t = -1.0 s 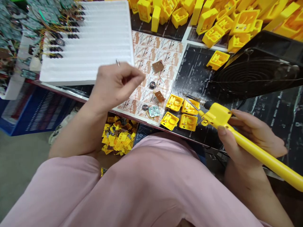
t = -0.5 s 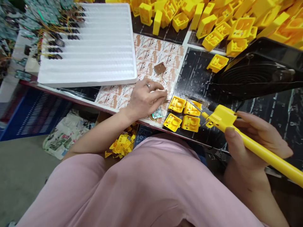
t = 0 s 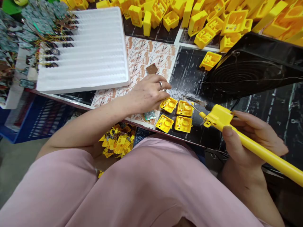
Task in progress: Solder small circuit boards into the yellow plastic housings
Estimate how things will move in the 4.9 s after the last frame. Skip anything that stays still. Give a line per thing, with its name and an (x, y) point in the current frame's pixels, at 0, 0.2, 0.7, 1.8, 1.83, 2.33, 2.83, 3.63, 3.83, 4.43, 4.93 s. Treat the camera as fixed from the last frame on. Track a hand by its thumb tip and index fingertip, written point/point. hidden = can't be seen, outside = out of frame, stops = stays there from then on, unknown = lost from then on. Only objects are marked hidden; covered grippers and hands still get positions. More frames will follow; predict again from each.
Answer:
yellow soldering gun: (232, 131) (231, 131) (227, 128) (217, 130) (216, 130) (217, 131) (209, 126) (198, 120) (199, 120) (182, 122) (189, 123)
small circuit board: (152, 69) (152, 69) (152, 69) (152, 69) (152, 69) (153, 68) (154, 60) hidden hidden (159, 124) (165, 123)
left hand: (165, 100)/(166, 100) (166, 99)/(162, 102) (161, 97)/(160, 99) (162, 98)/(160, 100) (162, 98)/(160, 100) (155, 71)/(150, 69) (160, 66)/(156, 61) (148, 125)/(151, 128) (148, 124)/(151, 126) (143, 113)/(144, 111) (152, 101)/(153, 101)
right hand: (218, 125)/(239, 112) (218, 126)/(238, 113) (218, 126)/(234, 111) (200, 128)/(215, 117) (200, 128)/(218, 116) (204, 126)/(220, 114) unknown

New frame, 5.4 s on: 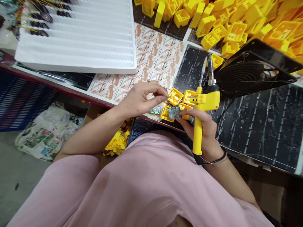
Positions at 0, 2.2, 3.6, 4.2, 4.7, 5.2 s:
yellow soldering gun: (200, 112) hidden (192, 98) (202, 108) (223, 120) (240, 125)
yellow plastic housing: (190, 98) (190, 98) (175, 97) (180, 96) stops
yellow plastic housing: (185, 110) (185, 110) (171, 107) (173, 108) stops
left hand: (168, 98)/(168, 100) (161, 117)/(173, 97) (149, 89)/(149, 91) (179, 104)/(181, 99) (166, 98)/(164, 99) (169, 94)/(169, 95)

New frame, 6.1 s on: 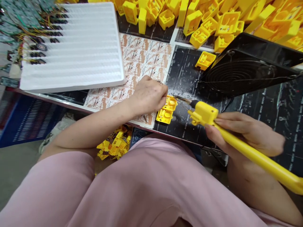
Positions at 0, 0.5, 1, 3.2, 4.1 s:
yellow soldering gun: (225, 130) (221, 128) (211, 131) (211, 117) (196, 129)
small circuit board: hidden hidden hidden (98, 42) (65, 34)
small circuit board: hidden hidden hidden (148, 107) (174, 121)
left hand: (163, 96)/(160, 97) (164, 95)/(161, 98) (161, 103)/(162, 103) (84, 38)/(85, 38) (170, 115)/(175, 112)

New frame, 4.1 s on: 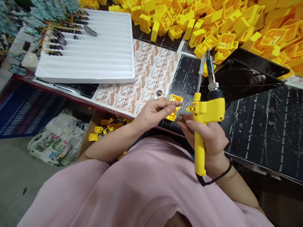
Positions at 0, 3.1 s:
yellow soldering gun: (202, 122) (215, 137)
left hand: (180, 107)/(183, 108) (162, 107)/(163, 108)
right hand: (181, 124)/(186, 121) (206, 135)/(223, 118)

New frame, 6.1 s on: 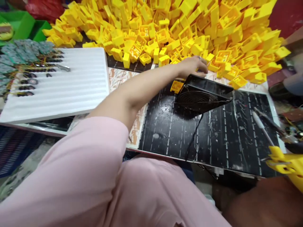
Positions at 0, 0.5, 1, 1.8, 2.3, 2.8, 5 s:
yellow soldering gun: hidden hidden (173, 128) (162, 127) (169, 130) (157, 138) hidden
yellow plastic housing: hidden hidden (128, 129) (139, 127) (139, 127) (139, 127) (143, 133)
yellow plastic housing: hidden hidden (136, 113) (155, 134) (151, 135) (154, 136) (154, 136)
small circuit board: hidden hidden hidden hidden (30, 60) (135, 141) hidden
left hand: (201, 73)/(193, 80) (156, 104)/(162, 98) (131, 136)/(129, 121) (123, 108)/(126, 97) (35, 60)/(43, 62) (134, 138)/(138, 141) (132, 133)/(134, 133)

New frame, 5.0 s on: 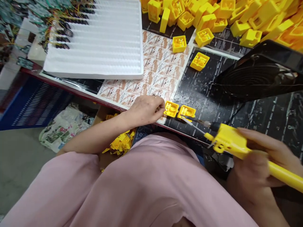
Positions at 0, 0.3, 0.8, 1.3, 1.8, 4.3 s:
yellow soldering gun: hidden (208, 145) (203, 142) (216, 144) (216, 136) (229, 123)
left hand: (160, 108)/(160, 108) (161, 108)/(158, 108) (161, 107)/(159, 108) (162, 106)/(160, 108) (163, 102)/(162, 103) (122, 32)/(117, 32)

